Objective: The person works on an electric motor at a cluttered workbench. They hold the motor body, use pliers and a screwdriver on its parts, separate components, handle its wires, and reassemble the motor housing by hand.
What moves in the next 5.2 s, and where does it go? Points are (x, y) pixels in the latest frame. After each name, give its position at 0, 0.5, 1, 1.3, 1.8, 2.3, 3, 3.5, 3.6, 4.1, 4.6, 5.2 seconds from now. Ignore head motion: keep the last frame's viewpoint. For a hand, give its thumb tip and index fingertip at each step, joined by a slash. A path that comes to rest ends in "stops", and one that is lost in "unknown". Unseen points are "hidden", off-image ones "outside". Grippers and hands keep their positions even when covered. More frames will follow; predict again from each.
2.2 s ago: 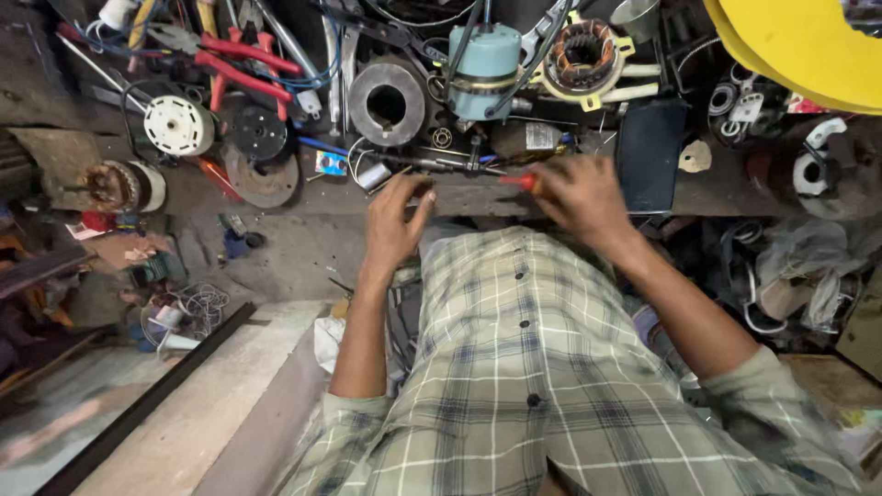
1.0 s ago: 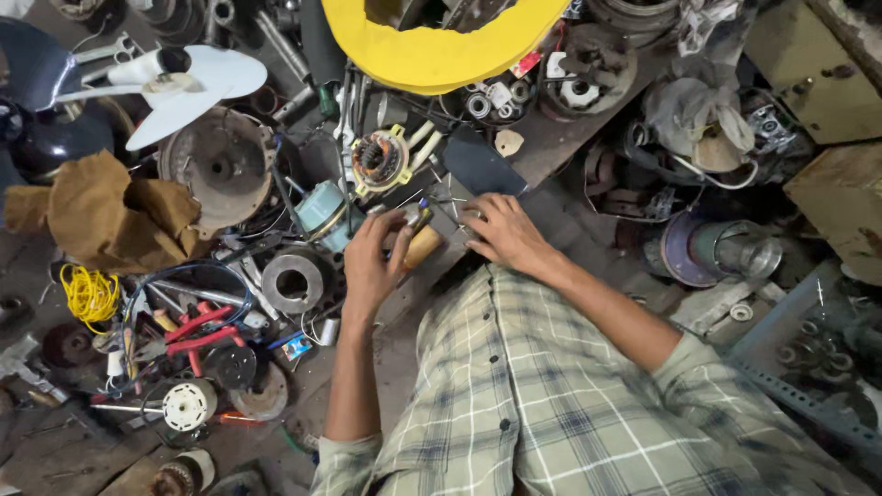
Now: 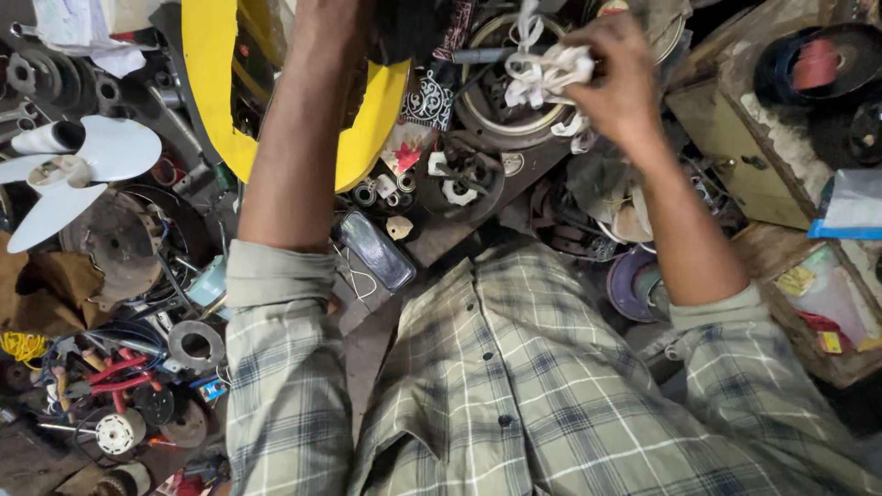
bundle of white cloth strips: (549, 74) (622, 38) (630, 28) (593, 48) (625, 26) (655, 46) (655, 46) (655, 46) (655, 46) hidden hidden hidden
small metal washer: hidden hidden hidden hidden hidden hidden (483, 146) (362, 283) (345, 300) (271, 383) (234, 433) (181, 461)
left hand: (443, 30)/(445, 8) (469, 39)/(466, 13) (484, 104)/(499, 76) (488, 110)/(497, 84) (535, 94)/(545, 80) (549, 94)/(553, 80) (472, 153)/(477, 150) (358, 282)/(363, 275) (343, 304)/(347, 293) (267, 389)/(267, 379) (248, 427)/(241, 422) (191, 458)/(188, 452)
right hand: (575, 79)/(584, 36) (649, 35)/outside (552, 106)/(552, 74) (600, 54)/(612, 25) (619, 58)/(632, 31) (579, 91)/(587, 67) (492, 151)/(490, 137) (357, 282)/(352, 277) (339, 303)/(336, 298) (270, 381)/(269, 377) (236, 437)/(218, 444) (185, 467)/(169, 466)

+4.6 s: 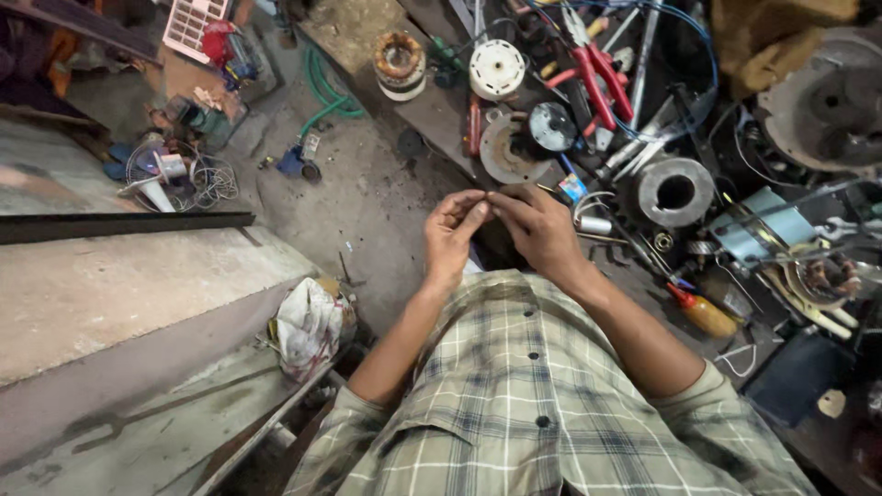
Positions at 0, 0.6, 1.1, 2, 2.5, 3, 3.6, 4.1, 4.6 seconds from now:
small metal washer: (488, 197) (419, 120) (424, 101) (445, 82) hidden hidden hidden hidden hidden
motor body with copper windings and cream base: (400, 65) (400, 65) (400, 65) (400, 65) (401, 61) (405, 75) (416, 85) stops
left hand: (483, 205)/(483, 193) (417, 128)/(418, 120) (422, 114)/(424, 99) (416, 105)/(415, 87) (427, 96)/(425, 77) (423, 101)/(413, 62) (419, 102)/(414, 83) (426, 100)/(416, 75) (427, 103)/(419, 76)
right hand: (500, 210)/(493, 192) (425, 134)/(424, 114) (429, 117)/(425, 94) (445, 95)/(451, 81) (425, 81)/(425, 59) (431, 103)/(437, 90) (434, 104)/(442, 91) (434, 99)/(438, 84) (430, 98)/(436, 81)

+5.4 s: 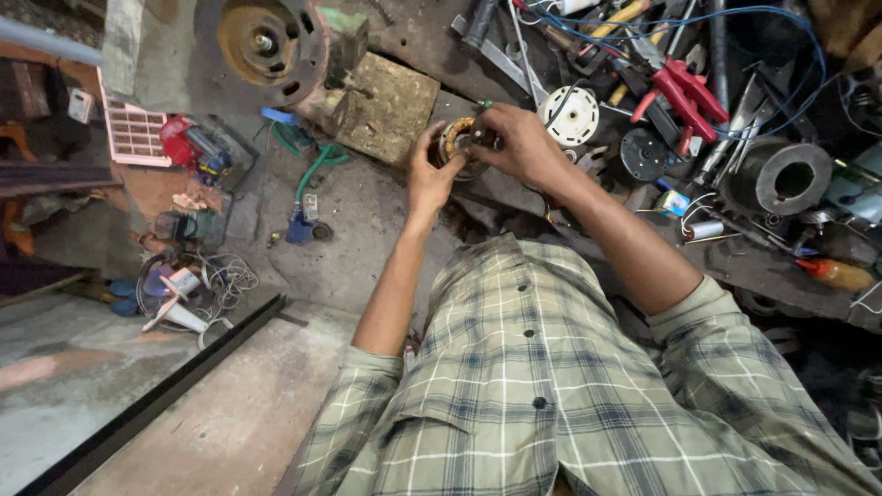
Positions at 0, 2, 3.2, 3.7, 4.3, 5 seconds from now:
motor body with copper windings and cream base: (460, 145) (395, 149) (457, 144) (458, 151) (466, 167) (487, 177)
black round motor end cover: (644, 154) (644, 154) (501, 166) (501, 178) (498, 200) (522, 209)
left hand: (464, 156)/(447, 123) (371, 125)/(377, 130) (440, 147)/(442, 132) (441, 157)/(440, 141) (446, 170)/(450, 154) (460, 176)/(462, 152)

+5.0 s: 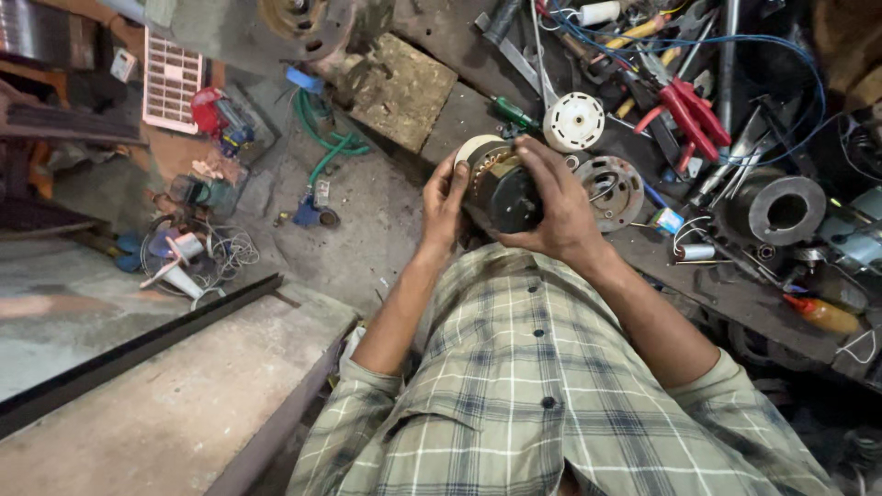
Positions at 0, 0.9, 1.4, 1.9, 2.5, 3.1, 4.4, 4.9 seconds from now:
motor body with copper windings and cream base: (488, 168) (490, 156) (491, 149) (489, 129) (488, 135) (478, 137) (473, 138) (474, 131)
black round motor end cover: (515, 200) (497, 200) (496, 188) (495, 175) (499, 181) (494, 184) (481, 183) (481, 178)
left hand: (463, 167)/(469, 147) (476, 216)/(451, 123) (471, 196)/(449, 114) (444, 151)/(471, 113) (451, 141)/(500, 136) (449, 145)/(491, 134) (438, 145)/(491, 140) (436, 137)/(489, 130)
right hand: (496, 232)/(520, 147) (516, 200)/(523, 114) (505, 186)/(516, 114) (493, 209)/(517, 118) (503, 214)/(515, 130) (477, 205)/(504, 126) (464, 207)/(494, 124) (462, 204)/(488, 117)

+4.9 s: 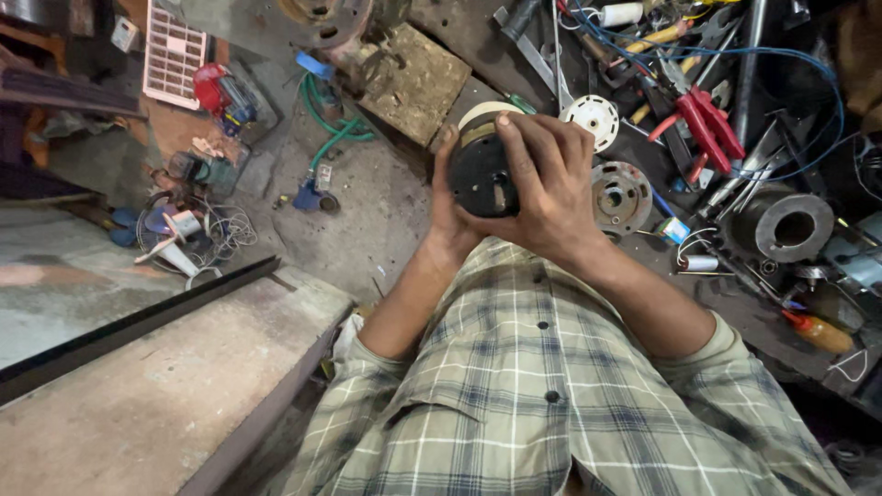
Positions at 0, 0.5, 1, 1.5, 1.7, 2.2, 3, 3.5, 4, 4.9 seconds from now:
motor body with copper windings and cream base: (485, 130) (485, 125) (485, 127) (493, 128) (493, 121) (495, 124) (463, 168) (502, 135) (498, 144) (529, 142)
black round motor end cover: (488, 176) (486, 172) (487, 172) (502, 167) (499, 165) (499, 165) (435, 179) (474, 146) (474, 152) (505, 155)
large red-handled pliers: (700, 116) (700, 116) (700, 116) (700, 116) (700, 116) (700, 116) (685, 109) (664, 156) (847, 160) (571, 195)
loop of blue wire: (779, 103) (779, 103) (779, 103) (779, 103) (779, 103) (779, 103) (779, 103) (779, 94) (780, 87) (845, 57)
left hand: (445, 132)/(499, 128) (445, 130)/(502, 123) (448, 129)/(498, 126) (440, 133)/(492, 124) (456, 163)/(468, 119) (474, 159)/(464, 120) (407, 161)/(431, 149) (448, 124)/(473, 117) (451, 131)/(473, 126) (481, 132)/(505, 129)
right hand: (468, 204)/(502, 119) (468, 199)/(501, 117) (470, 205)/(503, 113) (511, 153)/(519, 91) (509, 153)/(521, 94) (508, 157)/(517, 97) (659, 135)/(696, 102) (618, 176)/(663, 156) (833, 166)/(821, 173) (582, 219)/(606, 207)

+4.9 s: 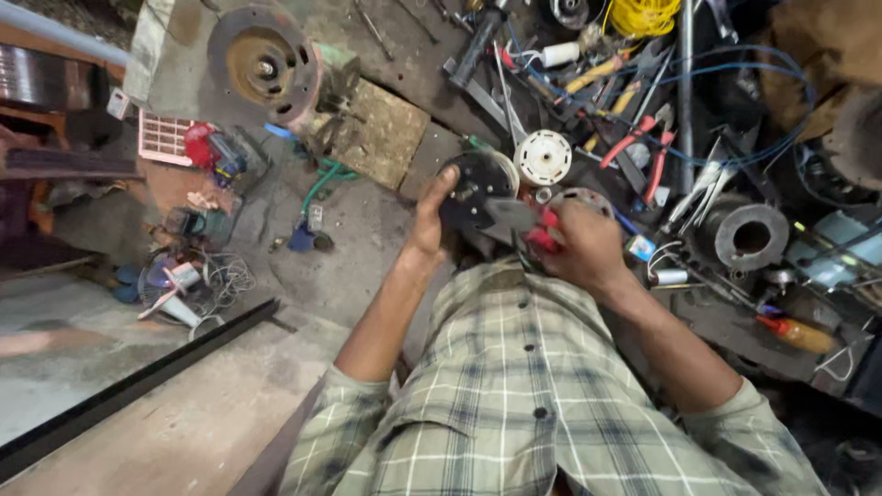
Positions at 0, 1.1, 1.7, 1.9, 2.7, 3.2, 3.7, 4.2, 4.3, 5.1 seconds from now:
motor body with copper windings and cream base: (493, 176) (454, 175) (447, 183) (448, 185) (437, 185) (427, 191) (435, 177) (458, 154) (456, 153) (450, 142)
black round motor end cover: (473, 190) (482, 189) (472, 195) (471, 197) (460, 196) (452, 202) (452, 191) (475, 167) (474, 163) hidden
large red-handled pliers: (535, 225) (667, 121) stops
left hand: (447, 172)/(471, 165) (479, 188)/(437, 158) (481, 196)/(424, 165) (480, 197)/(421, 165) (465, 195)/(412, 166) (455, 208)/(405, 175) (462, 196)/(412, 157) (486, 176)/(434, 132) (484, 172)/(436, 127) (443, 160)/(458, 146)
right hand: (554, 243)/(574, 231) (536, 204)/(541, 180) (499, 206)/(511, 233) (492, 215)/(508, 220) (482, 219)/(497, 233) (471, 222)/(489, 231) (481, 200)/(483, 223) (470, 102)/(478, 100) (443, 62)/(450, 55) (457, 193)/(461, 186)

